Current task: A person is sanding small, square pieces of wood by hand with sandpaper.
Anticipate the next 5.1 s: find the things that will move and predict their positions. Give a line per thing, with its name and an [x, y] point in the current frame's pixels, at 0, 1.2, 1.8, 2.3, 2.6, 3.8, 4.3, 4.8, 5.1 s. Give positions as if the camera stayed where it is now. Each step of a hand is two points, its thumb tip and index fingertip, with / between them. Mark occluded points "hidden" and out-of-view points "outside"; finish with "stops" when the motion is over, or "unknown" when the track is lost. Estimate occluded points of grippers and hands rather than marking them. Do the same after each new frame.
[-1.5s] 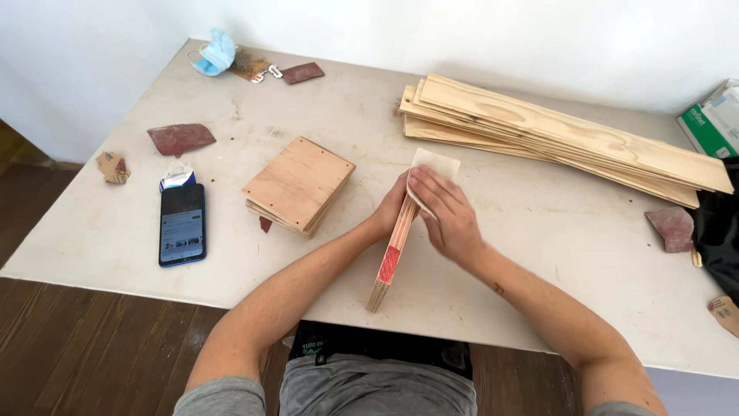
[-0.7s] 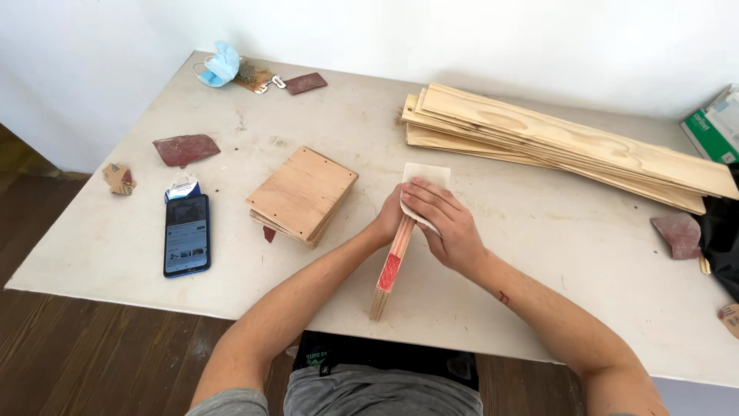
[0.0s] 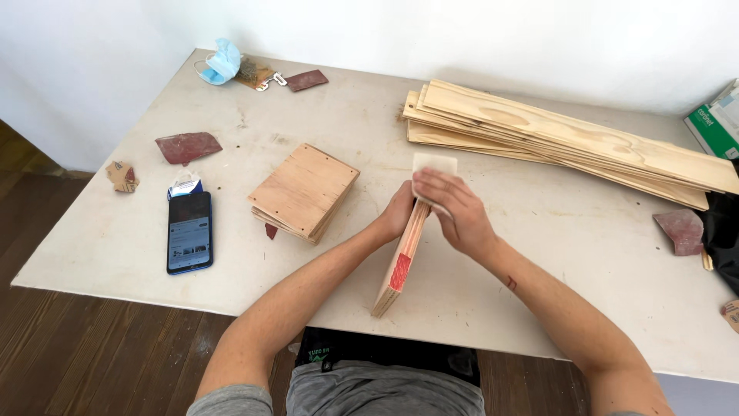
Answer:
cream-backed sandpaper sheet: [434, 178] [431, 193] [438, 190] [437, 188] [436, 178] [443, 172] [423, 199] [411, 246] [439, 179]
left hand: [428, 167]/[433, 185] [430, 167]/[438, 191] [432, 165]/[440, 194] [434, 166]/[441, 198] [434, 165]/[441, 200] [424, 176]/[438, 193] [424, 190]/[440, 200] [428, 175]/[443, 181] [419, 170]/[430, 192]
right hand: [429, 217]/[408, 194] [421, 231]/[404, 205] [427, 223]/[408, 191] [430, 225]/[410, 198] [425, 233]/[406, 206] [428, 211]/[416, 182] [427, 245]/[400, 216] [424, 275]/[393, 248] [439, 215]/[415, 191]

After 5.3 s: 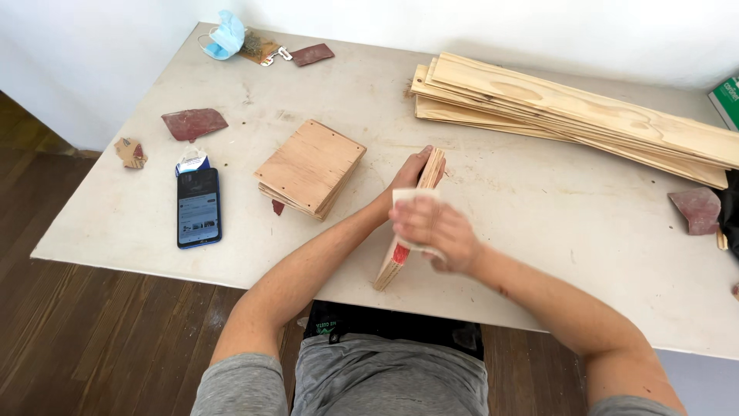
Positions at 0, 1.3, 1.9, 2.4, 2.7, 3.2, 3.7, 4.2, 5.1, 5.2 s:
bundle of plywood squares with red edge mark: [410, 221] [411, 223] [411, 225] [410, 226] [409, 228] [407, 231] [406, 231] [408, 234] [403, 234] [405, 227]
cream-backed sandpaper sheet: [416, 215] [420, 207] [417, 229] [416, 221] [425, 188] [434, 167] [425, 193] [441, 167] [428, 173] [414, 220]
right hand: [427, 239]/[399, 213] [432, 238]/[399, 211] [431, 264]/[395, 233] [430, 253]/[396, 225] [437, 230]/[409, 205] [440, 216]/[411, 188] [437, 233]/[404, 204] [443, 206]/[417, 180] [430, 213]/[406, 190] [420, 246]/[393, 223]

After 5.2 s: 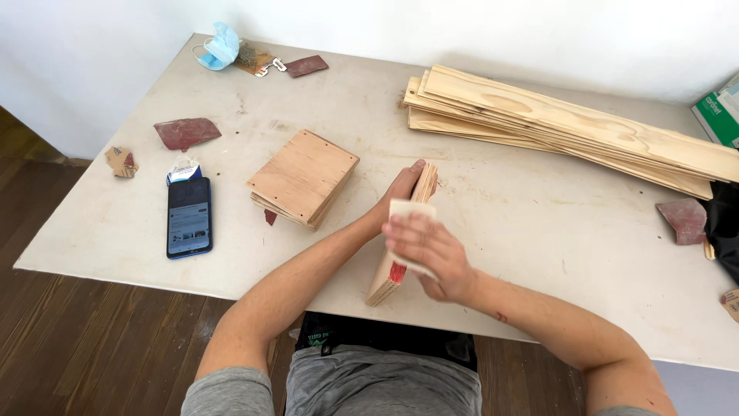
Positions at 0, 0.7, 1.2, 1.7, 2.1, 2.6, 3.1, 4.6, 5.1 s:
cream-backed sandpaper sheet: [411, 229] [440, 166] [425, 183] [411, 226] [417, 203] [412, 222] [421, 193] [462, 215] [447, 207]
left hand: [423, 160]/[442, 181] [422, 164]/[440, 180] [422, 165]/[436, 187] [422, 166]/[438, 174] [421, 172]/[434, 176] [429, 180]/[436, 170] [430, 166]/[440, 172] [405, 146]/[425, 181] [414, 157]/[440, 172]
right hand: [417, 256]/[390, 232] [442, 205]/[414, 186] [432, 229]/[406, 202] [425, 257]/[396, 232] [433, 234]/[402, 215] [418, 249]/[391, 225] [431, 244]/[395, 213] [463, 238]/[439, 190] [445, 232]/[426, 193]

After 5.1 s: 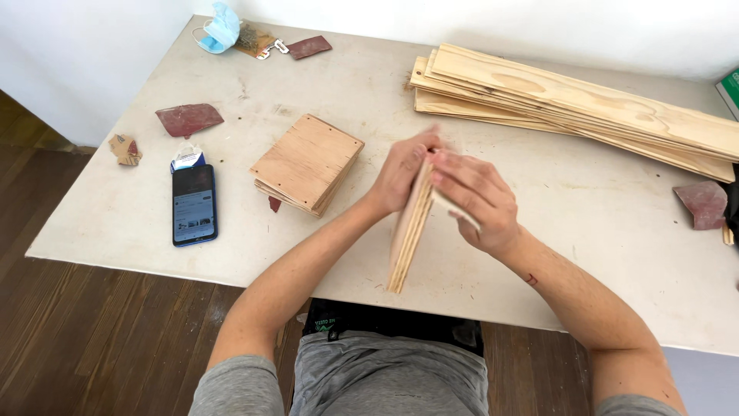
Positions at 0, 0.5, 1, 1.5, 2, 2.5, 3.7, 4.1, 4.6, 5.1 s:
bundle of plywood squares with red edge mark: [412, 216] [397, 199] [393, 198] [391, 193] [394, 193] [393, 193] [410, 218] [410, 221] [418, 231] [416, 227]
cream-backed sandpaper sheet: [453, 192] [443, 193] [411, 219] [404, 203] [407, 224] [405, 200] [439, 156] [445, 157] [446, 168] [443, 160]
left hand: [418, 140]/[446, 155] [414, 154]/[410, 166] [406, 159]/[404, 168] [407, 155]/[407, 169] [408, 158]/[406, 170] [409, 153]/[409, 168] [434, 138]/[440, 180] [433, 160]/[447, 165] [444, 153]/[458, 164] [438, 147]/[458, 153]
right hand: [450, 218]/[431, 177] [430, 226]/[412, 203] [405, 242]/[384, 229] [397, 232]/[377, 214] [396, 248]/[377, 229] [399, 232]/[378, 212] [445, 169]/[425, 137] [438, 212]/[408, 177] [449, 216]/[411, 187] [460, 219]/[411, 192]

